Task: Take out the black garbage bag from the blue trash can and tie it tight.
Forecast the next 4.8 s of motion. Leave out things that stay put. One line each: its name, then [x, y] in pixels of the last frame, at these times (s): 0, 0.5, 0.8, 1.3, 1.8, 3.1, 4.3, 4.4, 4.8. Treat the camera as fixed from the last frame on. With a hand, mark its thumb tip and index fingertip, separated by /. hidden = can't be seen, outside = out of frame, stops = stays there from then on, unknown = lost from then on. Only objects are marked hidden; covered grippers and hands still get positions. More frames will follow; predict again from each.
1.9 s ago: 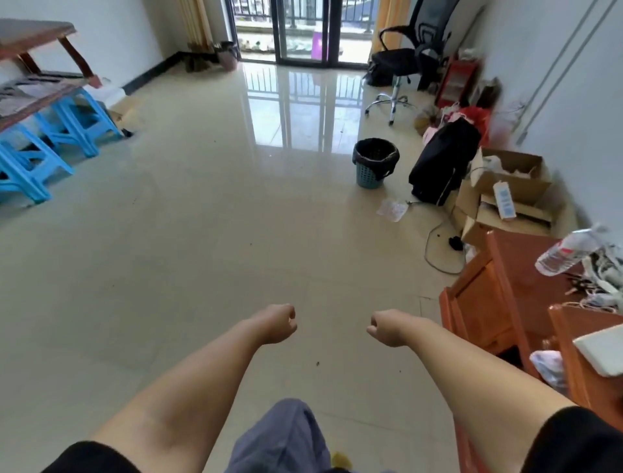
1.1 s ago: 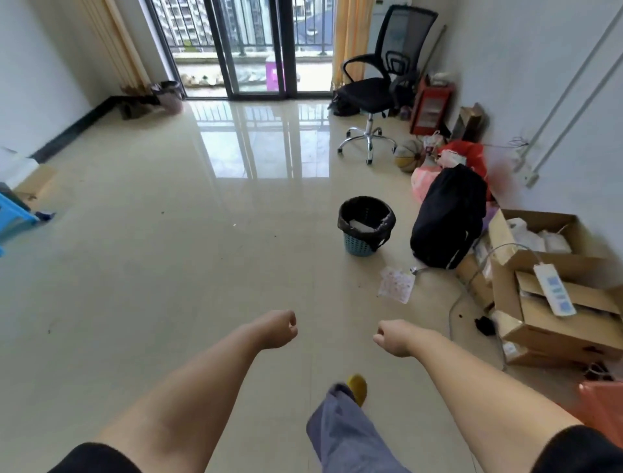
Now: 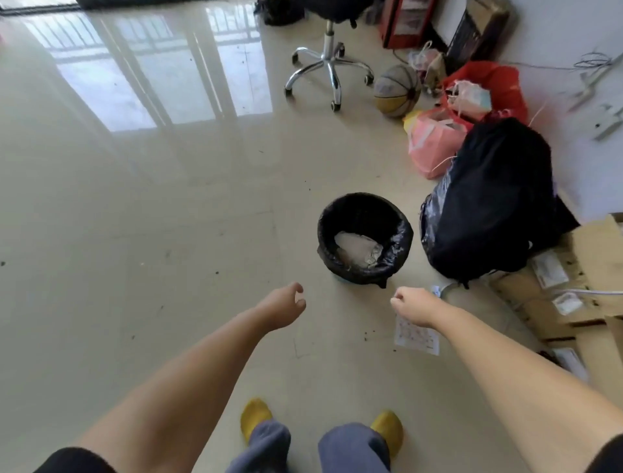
black garbage bag: [364, 237] [362, 241] [351, 244] [329, 258] [327, 254] [326, 268] [330, 279] [332, 283] [335, 276]
blue plastic mesh trash can: [360, 254] [360, 254] [349, 259] [329, 276] [331, 286] stops
left hand: [302, 298]/[300, 291] [338, 256]/[338, 264] [328, 265]/[329, 266] [309, 277]/[315, 284] [284, 271]/[288, 275] [317, 248]/[323, 255] [311, 262]/[329, 259] [314, 248]/[318, 243] [321, 266]/[333, 267]
right hand: [393, 297]/[399, 308] [382, 264]/[376, 274] [366, 271]/[361, 273] [372, 278]/[363, 283] [381, 275]/[385, 278] [314, 264]/[321, 248] [328, 268]/[326, 271] [325, 274]/[322, 277] [345, 266]/[347, 262]

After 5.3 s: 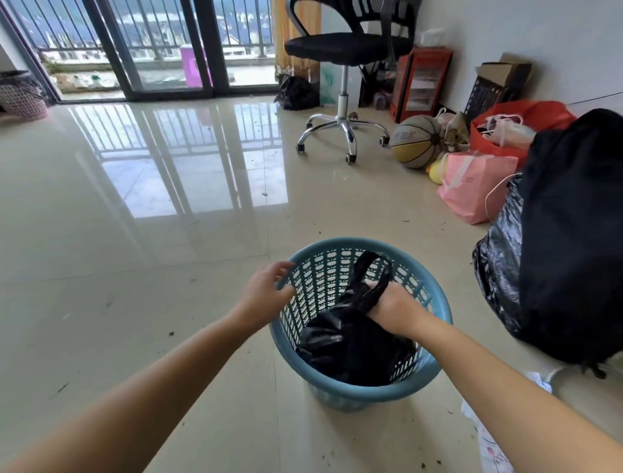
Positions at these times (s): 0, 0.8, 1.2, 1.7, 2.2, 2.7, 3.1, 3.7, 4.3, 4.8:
black garbage bag: [352, 336] [424, 206] [419, 332] [388, 375] [365, 327] [361, 362] [361, 366] [363, 377] [362, 374] [357, 371]
blue plastic mesh trash can: [357, 324] [319, 267] [312, 245] [314, 238] stops
left hand: [292, 285]/[297, 265] [309, 282]/[306, 284] [301, 254]/[297, 258] [418, 342]/[412, 291] [298, 215]/[300, 220] [379, 249]/[392, 245] [351, 266]/[354, 272] [356, 292]/[360, 302] [357, 289]/[357, 288] [310, 303]/[297, 314]
right hand: [359, 301]/[357, 307] [519, 146]/[533, 132] [435, 268]/[433, 260] [378, 300]/[376, 282] [435, 218]/[435, 222] [340, 290]/[358, 300] [370, 268]/[351, 272] [366, 305]/[360, 307] [370, 285]/[372, 279] [420, 313]/[410, 327]

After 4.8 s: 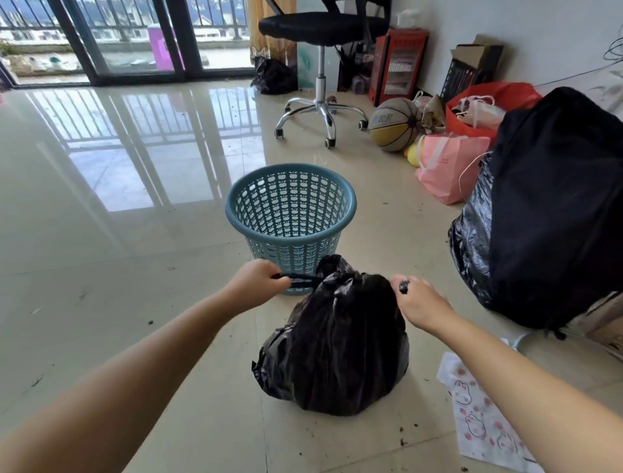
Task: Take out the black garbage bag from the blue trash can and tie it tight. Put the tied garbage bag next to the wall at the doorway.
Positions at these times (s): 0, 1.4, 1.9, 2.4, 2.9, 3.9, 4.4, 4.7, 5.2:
black garbage bag: [336, 343] [338, 370] [335, 375] [332, 322] hidden hidden hidden hidden hidden
left hand: [288, 280]/[275, 291] [328, 282]/[325, 292] [335, 322]/[311, 334] [344, 263]/[310, 281] unknown
right hand: [396, 285]/[386, 299] [340, 279]/[353, 285] [345, 329]/[350, 328] [369, 273]/[376, 280] unknown

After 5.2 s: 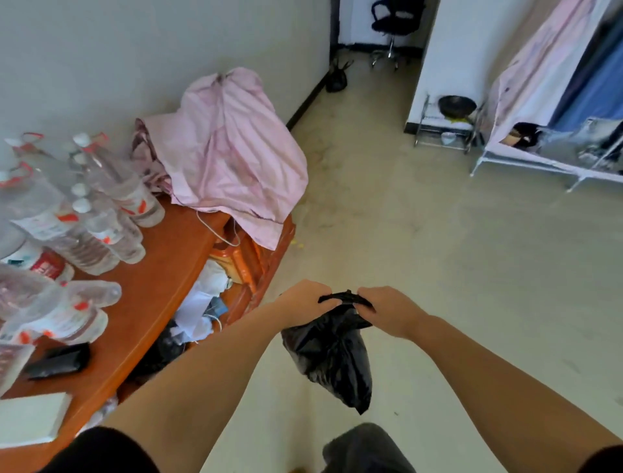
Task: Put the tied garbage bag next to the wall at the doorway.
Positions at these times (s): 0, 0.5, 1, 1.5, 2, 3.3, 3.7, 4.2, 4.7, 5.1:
black garbage bag: [331, 351] [371, 227] [378, 157] [386, 113] [393, 89] [364, 48] [349, 44] [336, 67] [327, 93] [328, 93]
left hand: [339, 297]/[321, 308] [374, 163]/[362, 170] [382, 100]/[374, 100] [392, 62]/[385, 64] [393, 43]/[388, 45] [361, 12]/[359, 16] [346, 11]/[345, 15] [323, 37]/[322, 39] [311, 44]/[311, 45] [319, 36]/[318, 39]
right hand: [357, 303]/[367, 309] [387, 165]/[394, 168] [392, 98]/[397, 100] [399, 60]/[403, 61] [400, 39]/[403, 42] [366, 7]/[368, 11] [351, 6]/[354, 6] [329, 40]/[329, 43] [328, 69]/[330, 73] [330, 48]/[329, 51]

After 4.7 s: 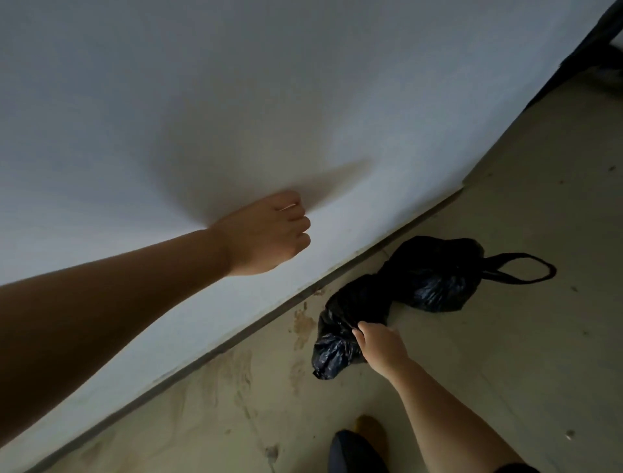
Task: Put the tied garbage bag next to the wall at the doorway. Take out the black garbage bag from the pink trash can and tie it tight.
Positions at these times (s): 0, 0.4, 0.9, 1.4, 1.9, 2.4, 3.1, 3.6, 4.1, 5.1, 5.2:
left hand: [277, 231]/[268, 239] [320, 247]/[328, 234] [157, 378]/[214, 290] unknown
right hand: [356, 325]/[362, 331] [390, 306]/[391, 287] [411, 291]/[401, 236] unknown

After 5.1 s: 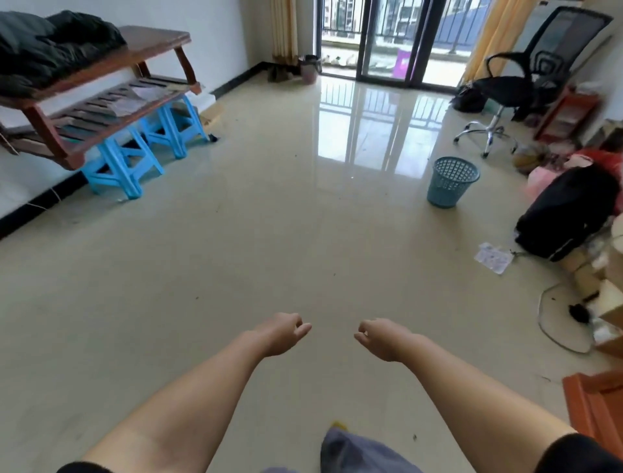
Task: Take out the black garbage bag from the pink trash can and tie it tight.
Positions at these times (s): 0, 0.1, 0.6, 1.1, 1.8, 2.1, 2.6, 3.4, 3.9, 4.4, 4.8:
left hand: [308, 322]/[298, 329] [310, 287]/[300, 295] [295, 167]/[289, 176] [310, 114]/[306, 120] [300, 66]/[297, 73] [300, 57]/[298, 63] [299, 38]/[297, 44] [296, 22]/[294, 26] [301, 21]/[299, 26] [307, 54]/[306, 56] [305, 62]/[307, 66]
right hand: [356, 330]/[364, 331] [352, 292]/[359, 295] [317, 167]/[323, 174] [331, 114]/[334, 120] [317, 66]/[319, 71] [315, 59]/[317, 64] [315, 40]/[317, 45] [310, 25]/[312, 29] [314, 22]/[316, 27] [314, 53]/[315, 57] [316, 62]/[314, 65]

